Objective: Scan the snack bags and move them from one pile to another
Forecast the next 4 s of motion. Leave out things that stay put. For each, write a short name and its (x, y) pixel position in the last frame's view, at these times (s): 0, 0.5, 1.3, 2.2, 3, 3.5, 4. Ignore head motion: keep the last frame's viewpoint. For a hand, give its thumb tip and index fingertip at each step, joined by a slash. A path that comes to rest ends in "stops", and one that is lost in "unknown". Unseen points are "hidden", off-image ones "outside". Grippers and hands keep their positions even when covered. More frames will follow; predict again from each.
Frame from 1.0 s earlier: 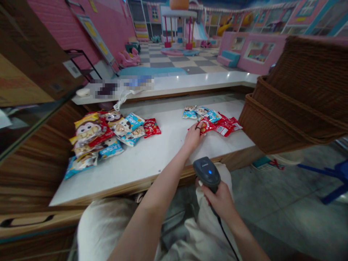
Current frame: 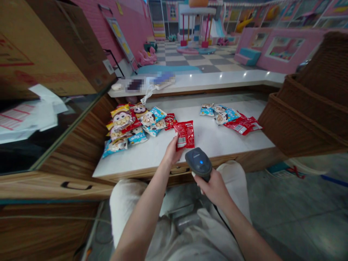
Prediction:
gray handheld barcode scanner: (200, 165) (200, 166) (209, 167) (233, 163) (213, 166) (204, 164) (202, 164)
red snack bag: (185, 134) (185, 135) (144, 111) (147, 113) stops
blue snack bag: (227, 116) (227, 116) (227, 116) (228, 113) (190, 133) stops
left hand: (180, 132)/(183, 134) (181, 132)/(184, 134) (159, 111)/(151, 107) (224, 124)/(229, 113) (188, 136)/(187, 134) (187, 136)/(186, 135) (183, 132)/(186, 133)
right hand: (195, 175)/(198, 182) (194, 176)/(198, 183) (203, 176)/(208, 185) (226, 171)/(229, 180) (208, 175)/(212, 184) (199, 173)/(202, 180) (197, 173)/(200, 179)

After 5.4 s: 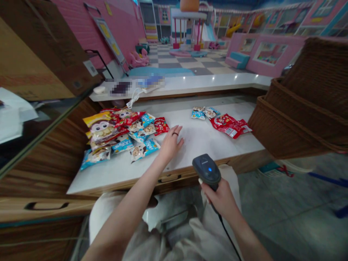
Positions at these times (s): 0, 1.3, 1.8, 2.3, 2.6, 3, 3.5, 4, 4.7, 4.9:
gray handheld barcode scanner: (207, 172) (208, 176) (201, 175) (203, 175) (204, 175) (203, 176) (215, 174) (232, 172) (218, 174) (211, 173)
blue snack bag: (198, 113) hidden (179, 141) (179, 141) (177, 140) (146, 146) (145, 150) stops
red snack bag: (221, 122) (221, 122) (221, 122) (221, 122) (221, 122) (221, 122) (221, 122) (226, 120) (190, 130) (182, 137)
right hand: (202, 182)/(207, 192) (203, 187)/(207, 196) (195, 186)/(200, 194) (198, 185)/(202, 196) (198, 187)/(203, 197) (197, 187)/(203, 198) (208, 184)/(213, 194) (223, 180)/(229, 191) (212, 183)/(216, 194) (206, 183)/(209, 192)

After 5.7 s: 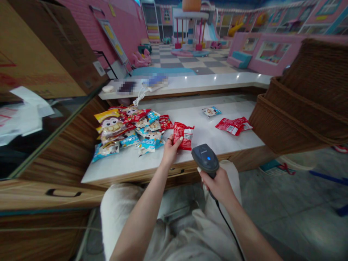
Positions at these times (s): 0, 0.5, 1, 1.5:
red snack bag: (183, 136) (184, 136) (152, 128) (142, 137)
left hand: (182, 138)/(179, 136) (182, 138)/(180, 136) (152, 135)/(152, 127) (169, 130)/(170, 122)

